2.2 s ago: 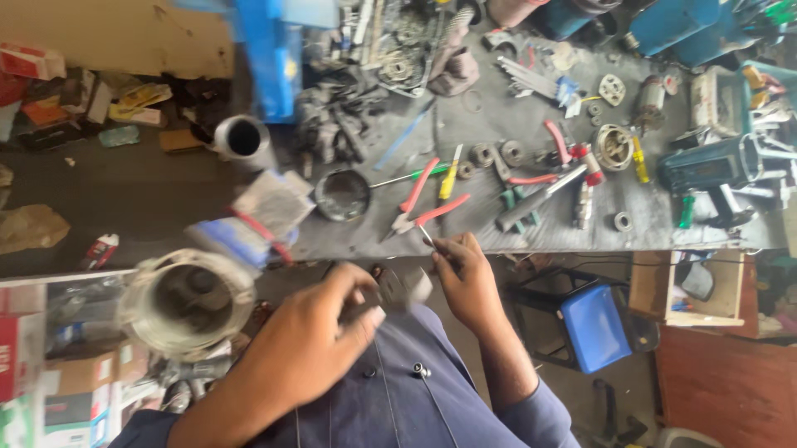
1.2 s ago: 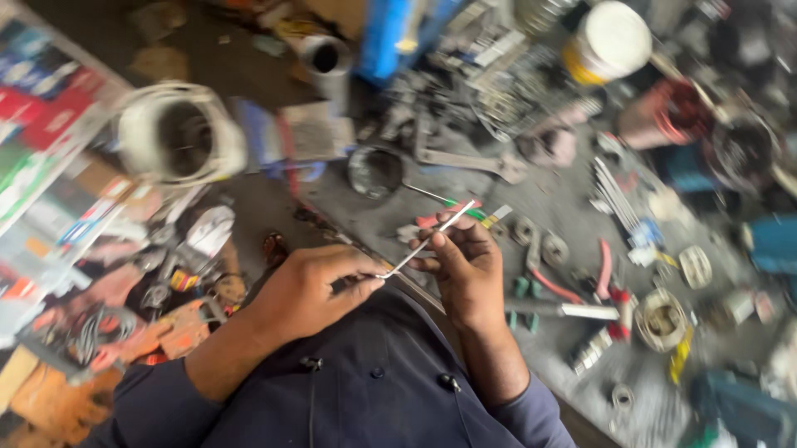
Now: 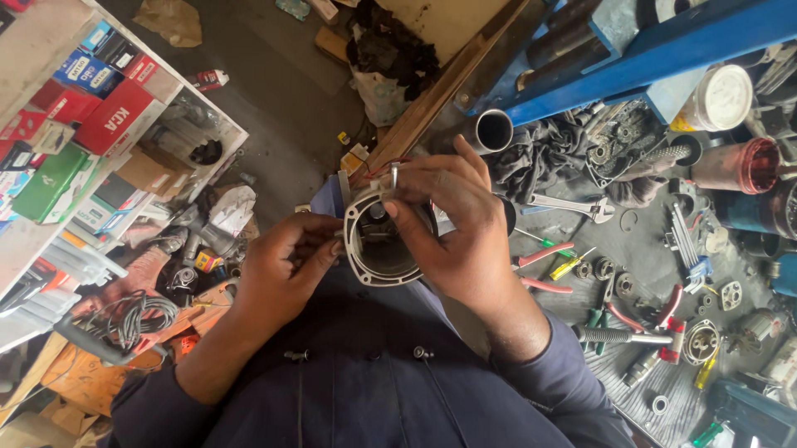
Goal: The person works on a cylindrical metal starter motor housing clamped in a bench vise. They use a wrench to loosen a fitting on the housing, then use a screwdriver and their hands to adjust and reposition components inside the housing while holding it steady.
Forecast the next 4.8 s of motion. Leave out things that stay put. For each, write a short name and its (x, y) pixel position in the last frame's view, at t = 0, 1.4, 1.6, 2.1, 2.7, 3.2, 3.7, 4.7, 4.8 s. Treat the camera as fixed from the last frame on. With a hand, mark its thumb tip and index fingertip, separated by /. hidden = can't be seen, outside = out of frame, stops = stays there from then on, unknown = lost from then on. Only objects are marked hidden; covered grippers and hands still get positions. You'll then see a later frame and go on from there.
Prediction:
long silver hex key: (395, 187) (409, 238) (406, 222) (396, 214) (396, 245) (409, 288) (424, 224) (403, 241) (409, 249)
right hand: (392, 206)/(395, 184) (422, 269)/(426, 269) (410, 229)/(410, 219) (391, 222)/(390, 205) (392, 238)/(388, 240) (411, 299)/(404, 299) (418, 228)/(418, 215) (396, 239)/(395, 233) (398, 243)/(400, 238)

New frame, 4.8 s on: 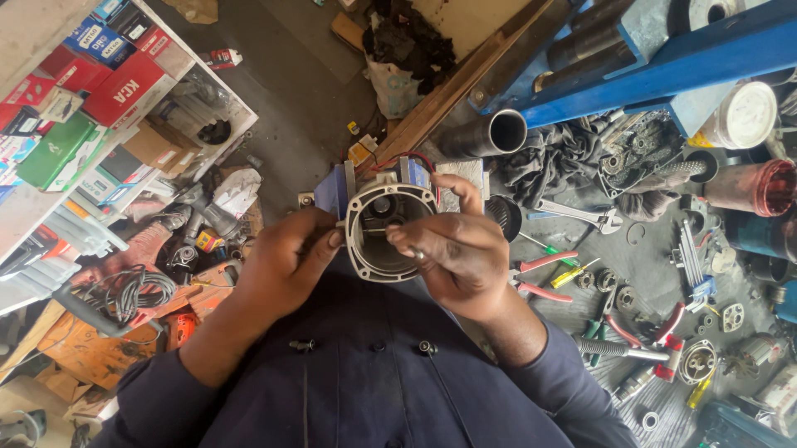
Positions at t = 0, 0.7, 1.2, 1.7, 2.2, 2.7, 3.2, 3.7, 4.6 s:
long silver hex key: (410, 246) (401, 283) (487, 258) (267, 181) (303, 199) (317, 206) (330, 221) (334, 225) (292, 202)
left hand: (336, 238)/(335, 230) (338, 217)/(336, 245) (340, 228)/(329, 220) (293, 208)/(310, 213) (304, 222)/(333, 219) (306, 228)/(344, 211) (314, 242)/(336, 234) (310, 246)/(342, 223) (301, 225)/(316, 238)
right hand: (399, 239)/(401, 235) (396, 296)/(398, 302) (484, 272)/(498, 251) (333, 293)/(402, 220) (313, 301)/(379, 232) (336, 274)/(369, 238) (327, 270)/(372, 244) (340, 271)/(373, 247) (358, 205)/(341, 176)

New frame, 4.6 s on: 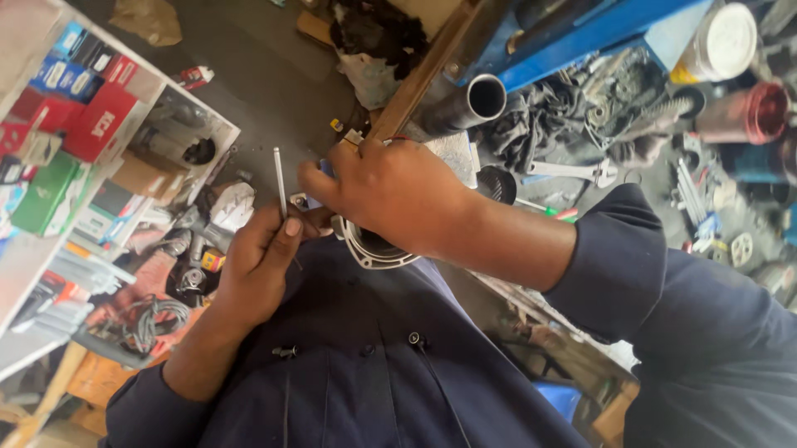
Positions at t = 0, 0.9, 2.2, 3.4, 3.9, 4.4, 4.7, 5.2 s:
long silver hex key: (283, 199) (302, 198) (332, 282) (435, 242) (430, 246) (424, 248) (420, 250) (415, 255)
left hand: (295, 221)/(313, 232) (321, 216)/(336, 227) (325, 280)/(332, 269) (339, 239)/(325, 213) (341, 229)/(332, 221) stops
right hand: (348, 191)/(326, 164) (403, 218)/(372, 190) (406, 289)/(389, 216) (404, 251)/(417, 239) (407, 263)/(422, 252) (403, 271)/(415, 257) (403, 274)/(415, 259) (398, 274)/(407, 261)

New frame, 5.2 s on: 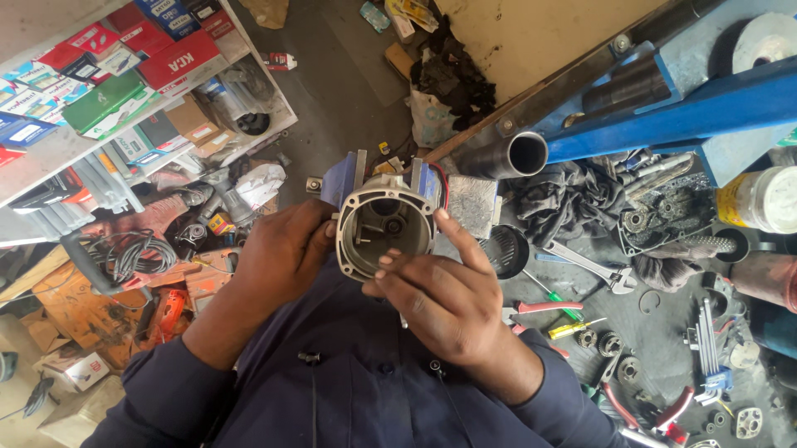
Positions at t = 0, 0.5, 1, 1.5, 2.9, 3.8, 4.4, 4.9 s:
long silver hex key: (394, 276) (395, 277) (401, 276) (400, 283) (394, 285) (393, 279) (385, 288) (383, 289)
left hand: (336, 226)/(333, 220) (336, 229)/(334, 219) (339, 227)/(331, 221) (337, 218)/(334, 233) (335, 208)/(325, 266) (326, 240)/(326, 218) (323, 247)/(327, 225) (325, 247)/(328, 223)
right hand: (369, 289)/(383, 278) (365, 279)/(383, 265) (373, 278)/(390, 265) (370, 291)/(386, 279) (368, 302)/(379, 288) (362, 296)/(385, 282) (353, 302)/(372, 294) (348, 309)/(370, 295)

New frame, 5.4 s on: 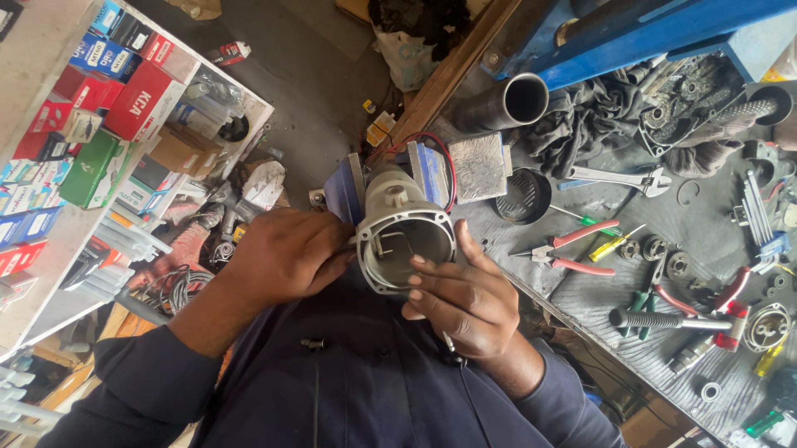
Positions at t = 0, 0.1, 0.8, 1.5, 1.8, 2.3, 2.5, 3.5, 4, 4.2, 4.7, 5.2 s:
long silver hex key: (427, 290) (427, 287) (427, 291) (430, 284) (430, 303) (423, 292) (425, 288) (422, 290) (422, 292) (425, 293) (448, 296) (429, 287)
left hand: (351, 258)/(348, 235) (351, 256)/(346, 237) (351, 253)/(346, 237) (355, 254)/(350, 239) (357, 252)/(352, 236) (356, 253)/(351, 237) (356, 254)/(351, 236) (355, 268)/(348, 235) (346, 243)/(344, 251) (351, 235)/(352, 267) (353, 247)/(355, 252) (352, 256)/(349, 235)
right hand: (397, 311)/(414, 294) (400, 308)/(415, 293) (397, 309)/(417, 294) (393, 271)/(416, 264) (400, 307)/(417, 291) (399, 311)/(417, 301) (400, 305)/(419, 290) (397, 307)/(413, 295) (398, 308)/(413, 295) (398, 306)/(415, 291) (422, 304)/(440, 291) (402, 295)/(422, 283)

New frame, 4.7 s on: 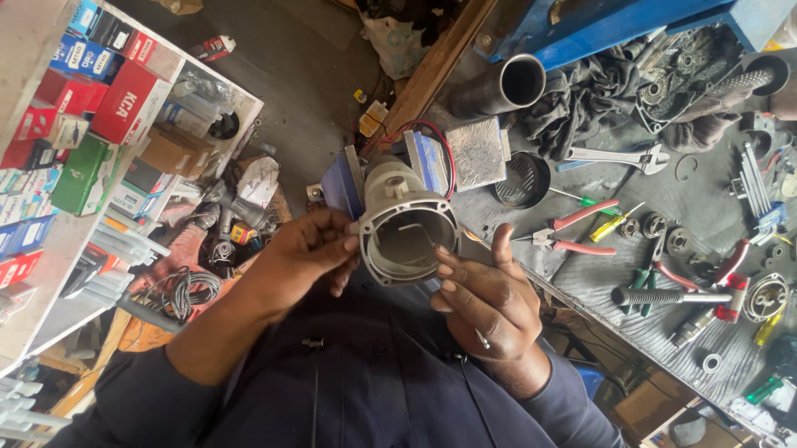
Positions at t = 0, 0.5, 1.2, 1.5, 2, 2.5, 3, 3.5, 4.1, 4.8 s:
long silver hex key: (453, 284) (433, 275) (429, 280) (428, 280) (425, 282) (424, 276) (425, 281) (426, 281) (456, 280) (440, 265)
left hand: (354, 239)/(356, 244) (353, 249)/(349, 227) (352, 248)/(348, 231) (351, 242)/(347, 236) (344, 225)/(339, 252) (348, 229)/(336, 253) (349, 253)/(342, 227) (333, 221)/(350, 266) (342, 226)/(346, 238) (359, 243)/(351, 222)
right hand: (427, 292)/(445, 279) (406, 285)/(426, 271) (402, 293)/(421, 278) (404, 296)/(421, 281) (401, 302)/(418, 290) (410, 299)/(422, 302) (407, 304)/(419, 295) (404, 303)/(422, 289) (426, 296)/(444, 281) (411, 278)/(425, 256)

